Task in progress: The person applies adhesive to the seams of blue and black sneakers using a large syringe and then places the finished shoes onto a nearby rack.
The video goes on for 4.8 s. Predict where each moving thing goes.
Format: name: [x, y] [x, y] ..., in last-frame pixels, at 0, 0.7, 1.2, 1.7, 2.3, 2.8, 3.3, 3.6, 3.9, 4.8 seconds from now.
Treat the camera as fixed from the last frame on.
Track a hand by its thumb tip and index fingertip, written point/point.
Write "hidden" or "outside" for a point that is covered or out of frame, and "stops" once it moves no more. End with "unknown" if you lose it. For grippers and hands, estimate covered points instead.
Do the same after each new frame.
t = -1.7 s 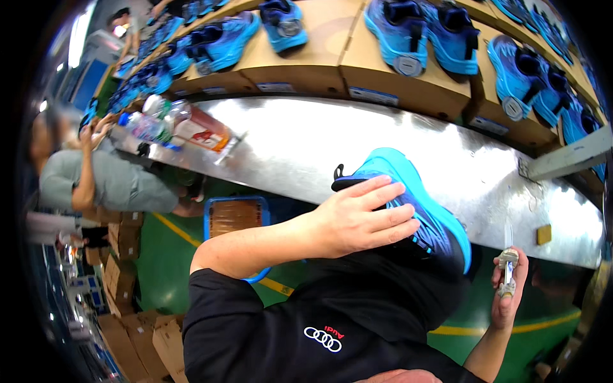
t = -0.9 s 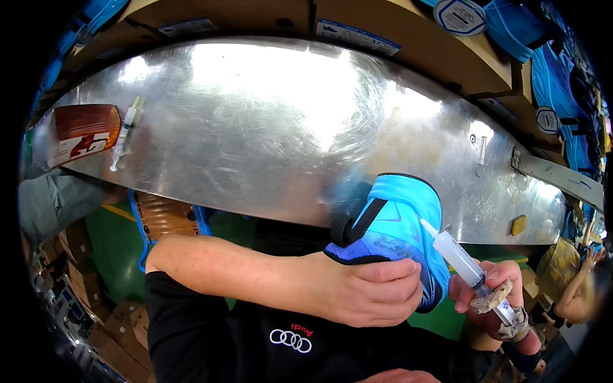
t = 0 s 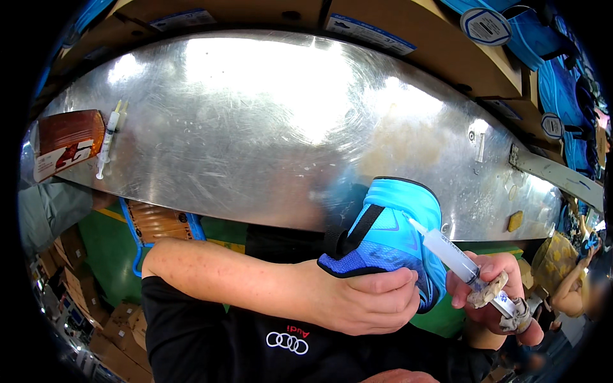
large glue syringe with taped grip: [466, 269] [465, 268] [460, 285] [454, 307] [453, 316] [451, 323] [442, 329] [433, 327] [472, 313] [445, 200]
blue and black sneaker: [391, 243] [388, 241] [382, 238] [381, 234] [378, 238] [380, 241] [383, 242] [383, 241] [414, 232] hidden
left hand: [386, 308]/[405, 300] [382, 304]/[402, 298] [378, 300]/[401, 298] [377, 293]/[401, 301] [373, 285]/[397, 299] [370, 282]/[395, 294] [364, 276]/[392, 285] [351, 272]/[389, 277] [359, 257]/[419, 265] unknown
right hand: [539, 338]/[484, 267] [532, 355]/[481, 270] [511, 371]/[473, 288] [494, 377]/[464, 306] [487, 371]/[459, 313] [476, 375]/[456, 321] [459, 381]/[445, 329] [442, 381]/[434, 329] [446, 365]/[466, 309] [400, 229]/[449, 200]

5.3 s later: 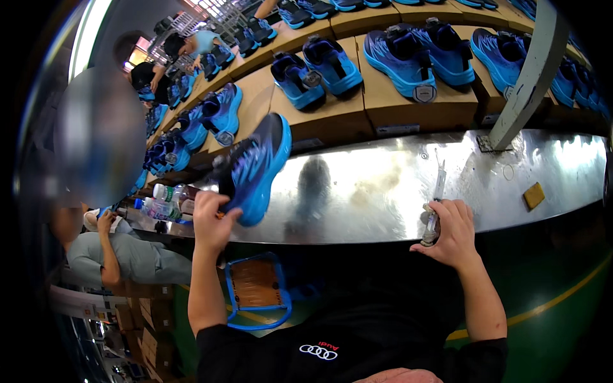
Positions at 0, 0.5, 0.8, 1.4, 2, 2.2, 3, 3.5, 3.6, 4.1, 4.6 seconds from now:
large glue syringe with taped grip: [435, 206] [461, 223] [466, 234] [434, 243] [395, 236] [394, 235] [415, 267] [446, 296] [451, 301] [465, 308] [460, 323]
blue and black sneaker: [254, 168] [294, 202] [335, 197] [380, 245] [376, 250] [376, 252] [374, 248] [372, 251] [372, 251] [382, 246] [377, 250]
left hand: [239, 212]/[228, 201] [279, 225]/[267, 185] [297, 236]/[300, 214] [362, 274]/[373, 270] [362, 282]/[370, 273] [360, 282]/[371, 275] [360, 276]/[372, 274] [360, 273]/[372, 270] [359, 270]/[373, 269] [368, 265]/[385, 261] [362, 265]/[379, 258]
right hand: [414, 248]/[432, 205] [436, 272]/[462, 219] [449, 277]/[475, 221] [496, 321]/[441, 237] [457, 276]/[396, 229] [453, 267]/[395, 227] [469, 320]/[422, 264] [495, 343]/[455, 295] [498, 346]/[461, 299] [498, 364]/[472, 308] outside/[466, 326]

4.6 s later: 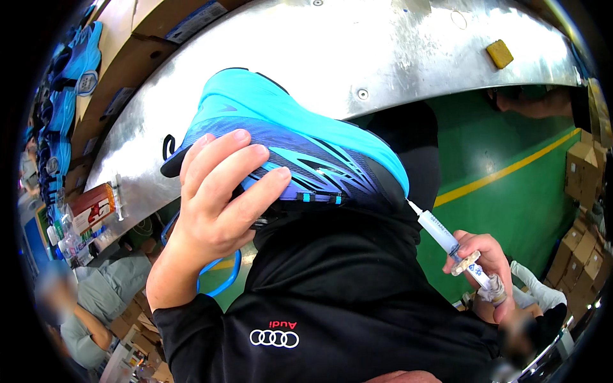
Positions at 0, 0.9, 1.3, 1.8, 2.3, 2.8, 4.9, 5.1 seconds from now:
large glue syringe with taped grip: [451, 245] [260, 52] [250, 60] [346, 46] [440, 74] [393, 88] [236, 133] [193, 139]
blue and black sneaker: [287, 153] [343, 141] [351, 142] [333, 139] hidden outside stops
blue and black sneaker: hidden hidden hidden hidden hidden [71, 81] [188, 165] [188, 163]
left hand: [259, 191]/[279, 173] [303, 230]/[312, 201] [305, 232]/[312, 203] [303, 217]/[315, 196] unknown
right hand: [499, 335]/[462, 250] [287, 278]/[174, 94] [287, 279]/[176, 91] [363, 196]/[339, 20] [457, 172]/[432, 54] [369, 189]/[393, 90] unknown

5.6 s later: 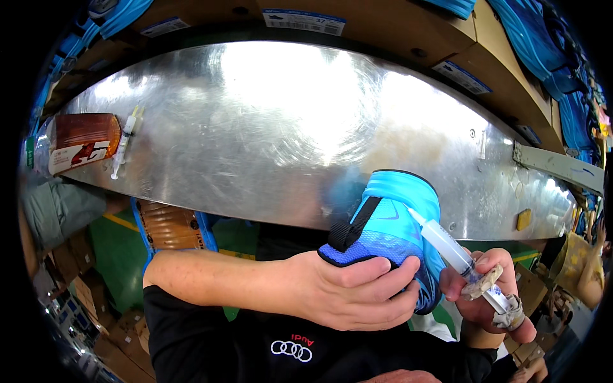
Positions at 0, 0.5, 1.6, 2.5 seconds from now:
large glue syringe with taped grip: [463, 262] [466, 289] [494, 355] [503, 239]
blue and black sneaker: [391, 237] [393, 239] [408, 248] [393, 274]
left hand: [384, 302]/[398, 295] [375, 292]/[398, 298] [349, 268]/[383, 274] [276, 230]/[314, 231]
right hand: [531, 348]/[478, 262] [518, 363]/[480, 286] outside/[498, 357] [498, 328]/[512, 286]

